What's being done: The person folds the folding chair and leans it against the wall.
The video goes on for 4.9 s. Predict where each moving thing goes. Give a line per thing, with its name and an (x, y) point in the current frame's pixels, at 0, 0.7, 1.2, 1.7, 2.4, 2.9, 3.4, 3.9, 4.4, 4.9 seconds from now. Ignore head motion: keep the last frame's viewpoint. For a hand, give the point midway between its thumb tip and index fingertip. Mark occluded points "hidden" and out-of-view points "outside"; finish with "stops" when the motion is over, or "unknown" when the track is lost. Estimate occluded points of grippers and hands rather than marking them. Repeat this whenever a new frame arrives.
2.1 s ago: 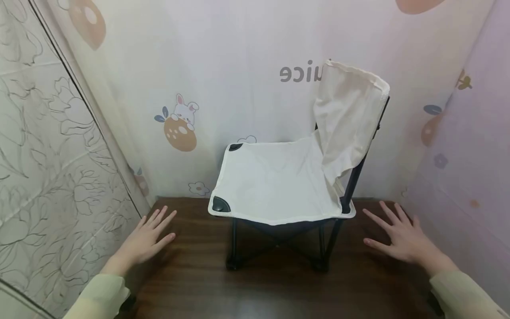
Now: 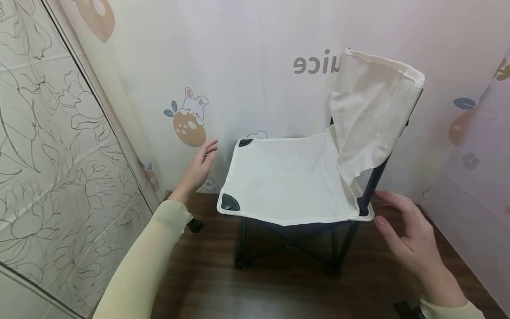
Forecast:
left hand: (223, 146) (241, 143) (248, 144) (251, 147) (251, 152) (248, 155) (246, 155) (244, 157) (243, 159) (242, 162)
right hand: (389, 205) (374, 211) (354, 213) (349, 211) (353, 214) (356, 216) (358, 216) (364, 215) (367, 215) (371, 216)

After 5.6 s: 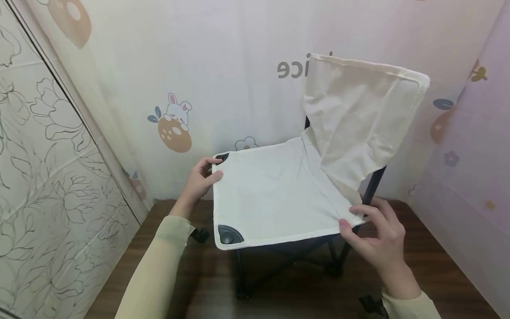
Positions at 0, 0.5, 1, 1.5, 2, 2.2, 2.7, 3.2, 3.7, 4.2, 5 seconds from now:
left hand: (228, 167) (227, 169) (223, 174) (221, 177) (219, 179) (218, 180) (217, 182) (215, 185) (213, 186) (213, 180) (213, 187)
right hand: (359, 215) (363, 212) (367, 212) (368, 210) (362, 212) (360, 210) (360, 206) (360, 203) (360, 201) (360, 200) (363, 195)

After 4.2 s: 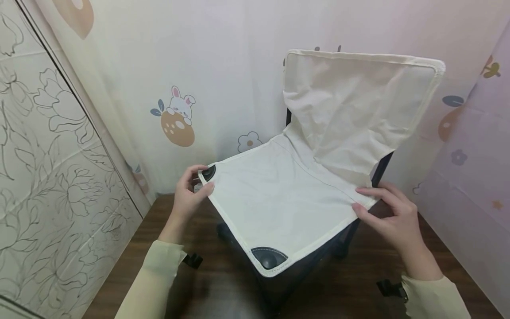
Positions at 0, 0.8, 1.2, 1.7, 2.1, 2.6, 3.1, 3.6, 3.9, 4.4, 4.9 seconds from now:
white folding chair: (300, 181) (301, 180) (300, 179) (298, 179) (297, 178) (295, 178) (294, 177) (292, 175) (293, 175) (290, 172) (290, 171)
left hand: (216, 176) (217, 182) (216, 187) (214, 190) (214, 191) (215, 195) (217, 198) (218, 201) (221, 203) (223, 206) (227, 207)
right hand: (366, 198) (369, 193) (369, 190) (369, 189) (368, 187) (363, 180) (360, 177) (357, 173) (356, 170) (353, 165) (350, 160)

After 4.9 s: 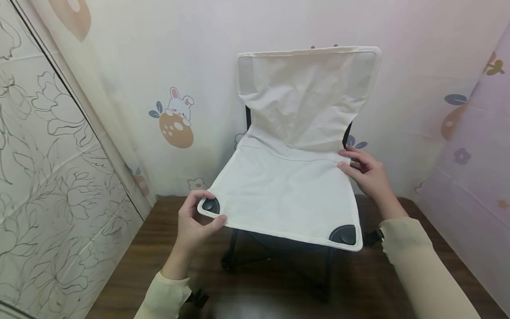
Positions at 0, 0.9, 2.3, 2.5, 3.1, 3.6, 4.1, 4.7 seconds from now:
right hand: (350, 160) (348, 155) (371, 205) (371, 215) (363, 229) (361, 231) (361, 230) (360, 225)

